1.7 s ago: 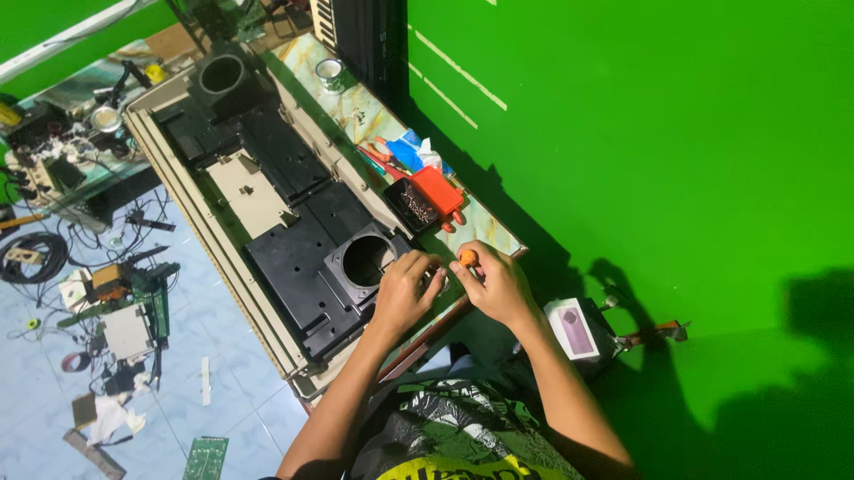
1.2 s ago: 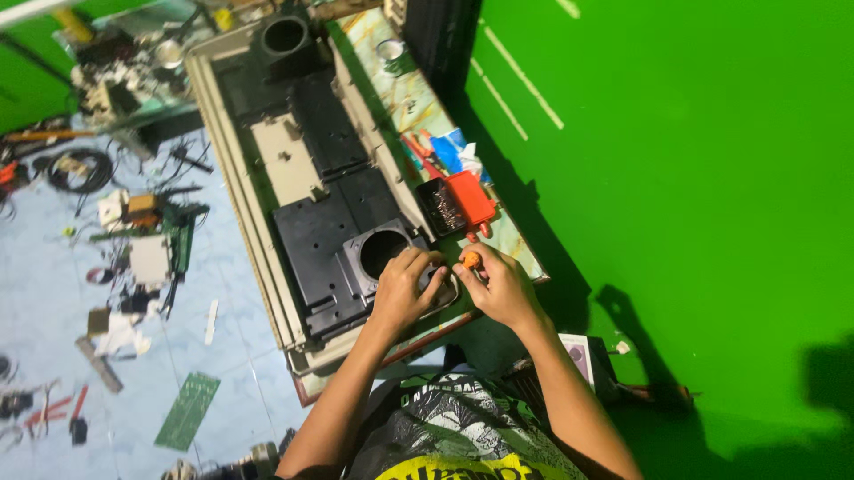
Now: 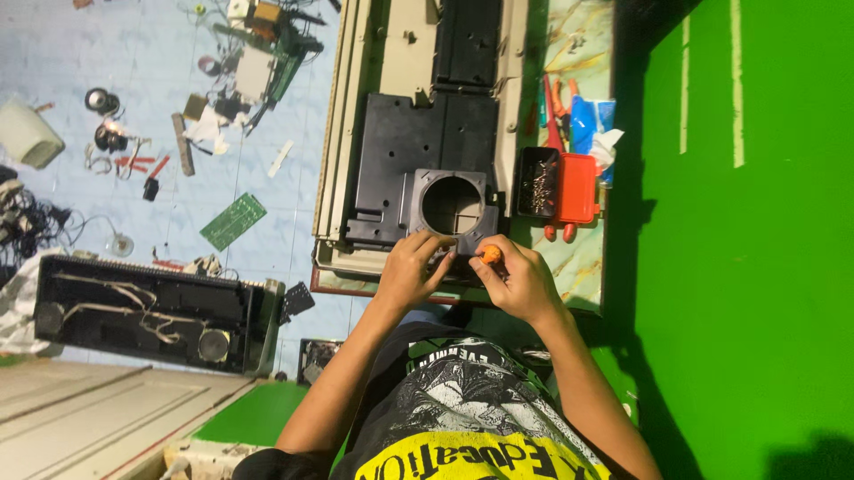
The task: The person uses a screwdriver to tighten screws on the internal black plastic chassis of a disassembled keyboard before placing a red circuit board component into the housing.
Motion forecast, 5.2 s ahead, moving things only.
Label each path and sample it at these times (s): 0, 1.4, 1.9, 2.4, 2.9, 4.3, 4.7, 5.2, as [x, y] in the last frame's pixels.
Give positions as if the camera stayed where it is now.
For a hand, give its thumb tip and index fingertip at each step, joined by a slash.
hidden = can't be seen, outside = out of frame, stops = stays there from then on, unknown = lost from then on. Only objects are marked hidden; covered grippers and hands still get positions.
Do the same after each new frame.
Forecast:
orange-handled screwdriver: [491, 255] [471, 256] [481, 255] [484, 260] [472, 258] [490, 259] [488, 259] [483, 259]
left hand: [450, 256]/[449, 242] [461, 279]/[461, 262] [472, 276]/[473, 259] [472, 283]/[472, 268] [461, 282]/[463, 265] [472, 276]/[473, 265] stops

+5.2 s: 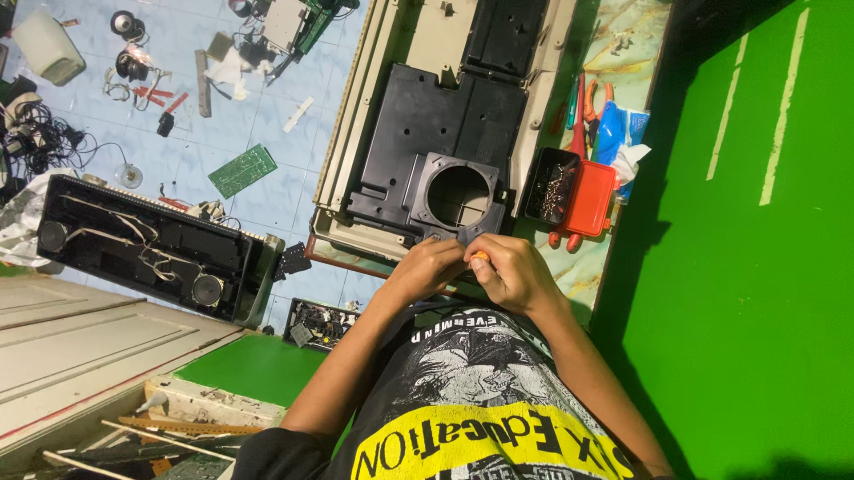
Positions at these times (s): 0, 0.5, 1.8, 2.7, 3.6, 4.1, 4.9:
right hand: [473, 257]/[473, 257] [475, 264]/[478, 264] [467, 263]/[482, 258] [476, 280]/[481, 264] [463, 264]/[486, 260] [467, 278]/[475, 263] [463, 274]/[476, 261]

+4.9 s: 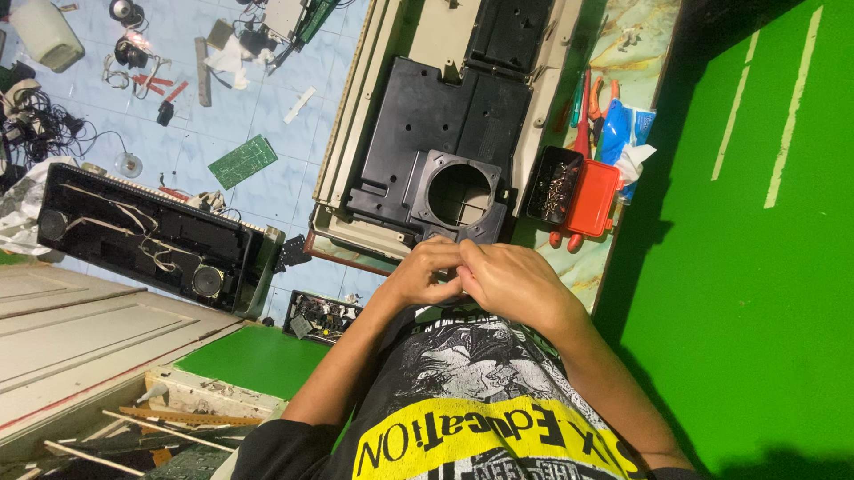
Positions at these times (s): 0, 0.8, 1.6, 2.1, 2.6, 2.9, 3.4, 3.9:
left hand: [462, 283]/[471, 267] [462, 281]/[464, 262] [459, 281]/[451, 275] [465, 296]/[458, 278] [478, 286]/[469, 277] [478, 286]/[472, 278] [479, 294]/[474, 273] [483, 292]/[474, 268]

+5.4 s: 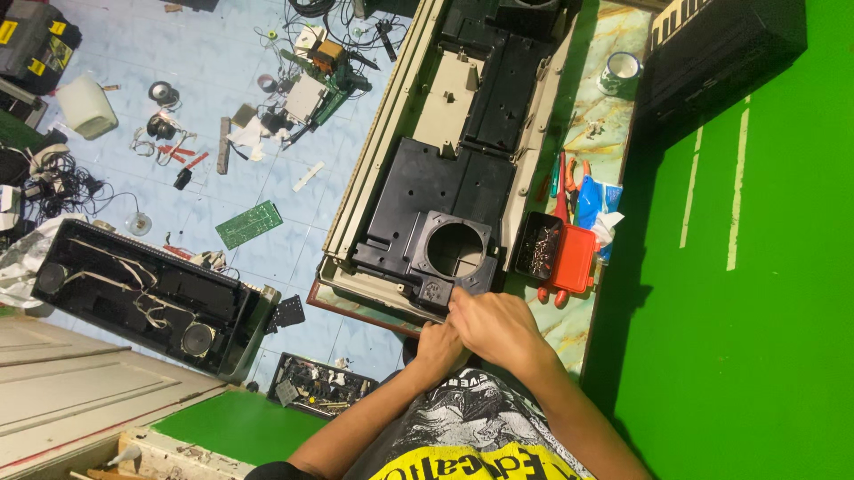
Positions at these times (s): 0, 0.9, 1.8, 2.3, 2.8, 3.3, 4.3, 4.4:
right hand: [454, 306]/[464, 305] [450, 305]/[469, 303] [452, 306]/[462, 290] [439, 313]/[470, 314] [454, 315]/[456, 292] [451, 307]/[461, 298] [456, 313]/[460, 291] [455, 308]/[464, 288]

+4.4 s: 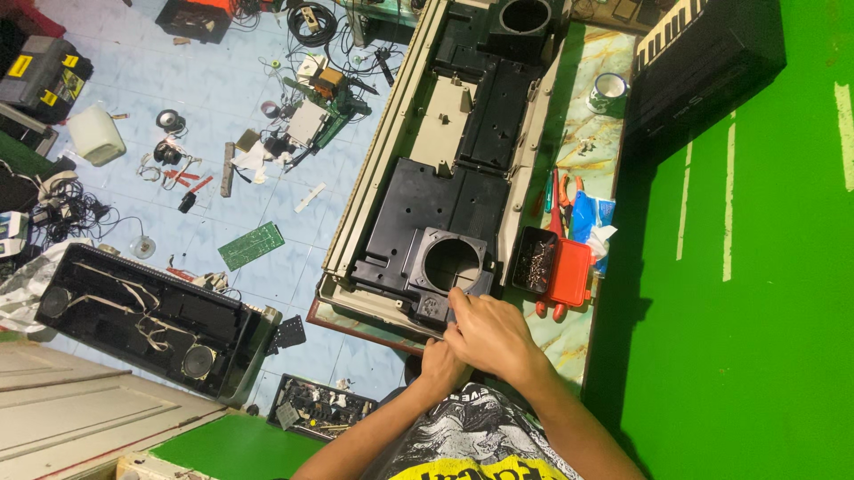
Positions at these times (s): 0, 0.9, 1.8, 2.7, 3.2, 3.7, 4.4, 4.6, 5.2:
right hand: [452, 323]/[460, 302] [450, 319]/[455, 297] [446, 325]/[468, 325] [454, 328]/[456, 314] [451, 316]/[458, 307] [454, 332]/[452, 319] [456, 327]/[463, 308] stops

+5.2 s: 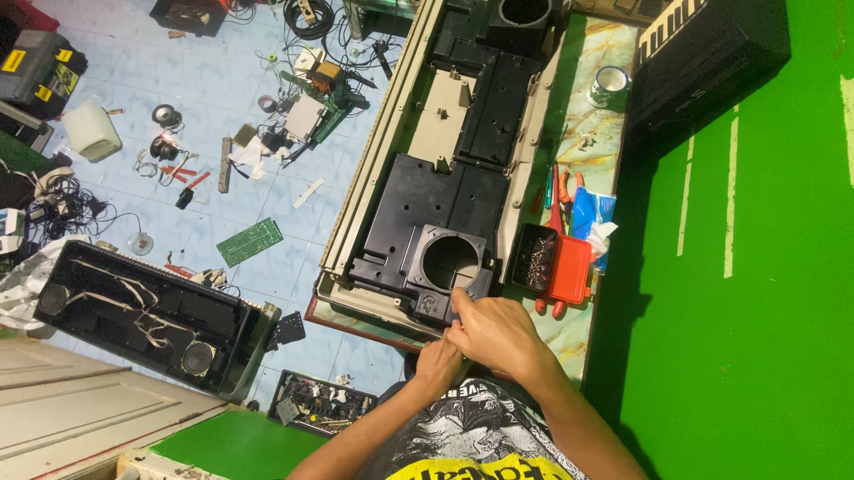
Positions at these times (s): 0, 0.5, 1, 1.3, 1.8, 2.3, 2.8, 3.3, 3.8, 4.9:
left hand: [476, 355]/[460, 331] [469, 351]/[464, 336] [472, 356]/[465, 336] [470, 354]/[465, 336] [469, 351]/[465, 342] [468, 353]/[464, 347] [471, 353]/[468, 346] [470, 354]/[468, 349] [469, 351]/[465, 337] [470, 353]/[464, 332]
right hand: [455, 325]/[464, 306] [455, 325]/[465, 307] [456, 327]/[467, 308] [455, 328]/[466, 311] [446, 329]/[461, 314] [451, 326]/[463, 318] [451, 325]/[464, 317] [452, 325]/[462, 316] [453, 325]/[465, 316] [457, 330]/[472, 323]

